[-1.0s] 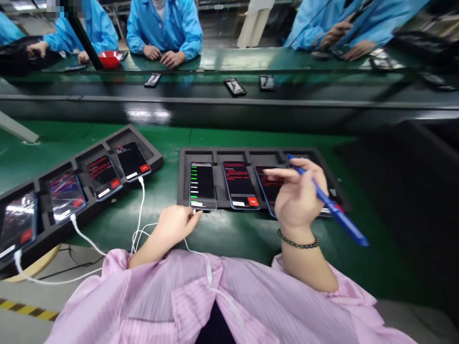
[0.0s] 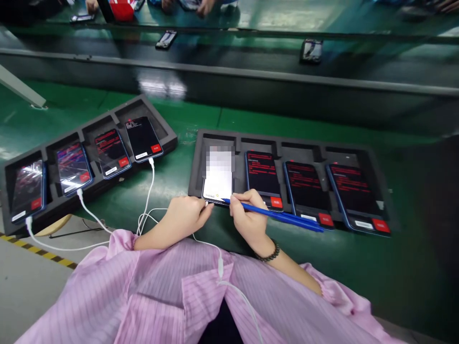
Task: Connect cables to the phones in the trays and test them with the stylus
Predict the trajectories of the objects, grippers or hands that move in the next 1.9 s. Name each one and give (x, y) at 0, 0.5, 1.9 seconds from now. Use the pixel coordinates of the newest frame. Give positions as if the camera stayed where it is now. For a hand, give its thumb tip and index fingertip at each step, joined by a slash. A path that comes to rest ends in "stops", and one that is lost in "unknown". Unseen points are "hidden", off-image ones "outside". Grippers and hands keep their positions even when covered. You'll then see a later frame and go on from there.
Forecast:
blue stylus pen: (273, 214) (275, 218) (239, 229)
right hand: (231, 197)/(234, 204) (232, 199)/(235, 205) (223, 203)/(219, 197)

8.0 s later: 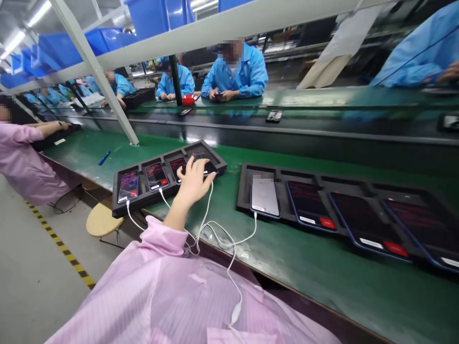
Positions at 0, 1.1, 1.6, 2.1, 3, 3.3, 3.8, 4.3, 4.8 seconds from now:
blue stylus pen: hidden hidden hidden (313, 228) (292, 226) (291, 223) (331, 196) (325, 188) (310, 191)
white earphone cable: (229, 272) (229, 272) (235, 274) (233, 294) (234, 289) (234, 286) (228, 282) (242, 298) (246, 301)
left hand: (212, 175)/(208, 162) (210, 170)/(197, 150) (255, 207)/(243, 209) (261, 219)/(250, 227) (256, 216)/(248, 228) (259, 215)/(252, 231) (292, 227)/(276, 240) (305, 233)/(312, 245) (302, 228)/(307, 236)

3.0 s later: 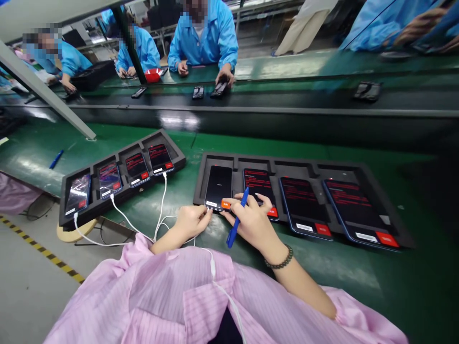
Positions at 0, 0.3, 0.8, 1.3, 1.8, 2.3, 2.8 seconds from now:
blue stylus pen: (237, 218) (237, 215) (270, 186) (272, 174) (261, 177) (262, 176) (358, 198)
white earphone cable: (212, 262) (212, 260) (206, 258) (219, 268) (222, 270) (223, 266) (217, 258)
left hand: (209, 210)/(203, 221) (211, 210)/(206, 225) (228, 226)/(220, 235) (251, 220)/(254, 232) (250, 215)/(251, 224) (249, 219)/(249, 224) (238, 292)/(245, 308)
right hand: (225, 207)/(228, 208) (223, 206)/(229, 208) (246, 179)/(253, 176) (255, 175)/(265, 172) (253, 174)/(254, 174) (253, 173)/(256, 177) (351, 180)/(342, 188)

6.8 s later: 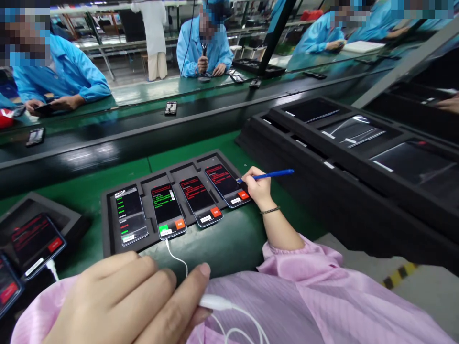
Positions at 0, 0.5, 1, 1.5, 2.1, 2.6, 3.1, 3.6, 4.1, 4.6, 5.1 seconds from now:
blue stylus pen: (267, 176) (256, 177) (256, 183) (278, 184) (191, 247) (197, 249) (193, 246) (207, 238) (196, 234) (187, 234) (196, 238)
white earphone cable: hidden hidden hidden (173, 265) (189, 316) (190, 296) (192, 296) stops
right hand: (245, 178)/(246, 182) (242, 178)/(250, 184) (241, 181)/(248, 188) (250, 173)/(252, 175) (165, 237)/(161, 238) (175, 232)/(164, 232) (177, 230)/(170, 228) (195, 223)/(187, 216) (186, 226)/(182, 219) (174, 222)/(167, 215) (178, 224)/(170, 225)

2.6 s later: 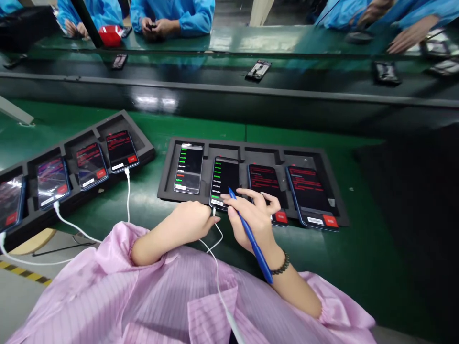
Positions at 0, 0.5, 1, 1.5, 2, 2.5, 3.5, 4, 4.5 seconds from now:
blue stylus pen: (250, 236) (245, 230) (280, 238) (257, 223) (240, 216) (254, 226) (270, 226) (272, 228) (274, 228)
left hand: (217, 218)/(206, 221) (218, 215)/(205, 220) (221, 212)/(206, 220) (209, 208)/(201, 216) stops
right hand: (230, 207)/(220, 200) (232, 206)/(226, 200) (272, 214)/(263, 202) (248, 209)/(246, 199) (231, 197)/(227, 187) (240, 203)/(227, 197) (231, 207)/(241, 217) (232, 207)/(242, 218) (234, 207)/(246, 219)

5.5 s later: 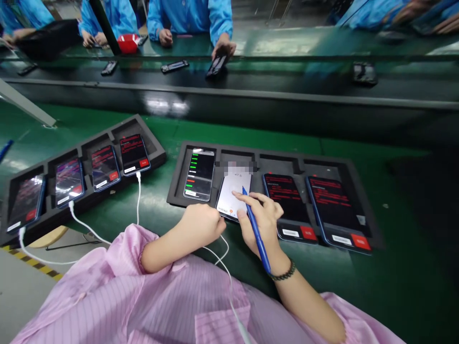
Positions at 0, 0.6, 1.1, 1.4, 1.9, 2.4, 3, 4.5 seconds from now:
blue stylus pen: (256, 231) (259, 232) (259, 218) (261, 221) (270, 235) (265, 225) (244, 231) (332, 196)
white earphone cable: (229, 275) (222, 263) (217, 256) (218, 257) (226, 269) (228, 275) (228, 274) (224, 295)
left hand: (219, 218)/(212, 224) (218, 217)/(212, 222) (224, 220)/(213, 221) (224, 220)/(212, 222) (223, 219)/(212, 221) (219, 218)/(212, 223) (220, 219)/(213, 221) (279, 248)/(271, 262)
right hand: (240, 208)/(234, 197) (245, 207)/(239, 193) (243, 210)/(238, 195) (245, 212)/(241, 198) (259, 208)/(245, 200) (250, 201)/(238, 195) (230, 212)/(221, 203) (299, 177)/(299, 177)

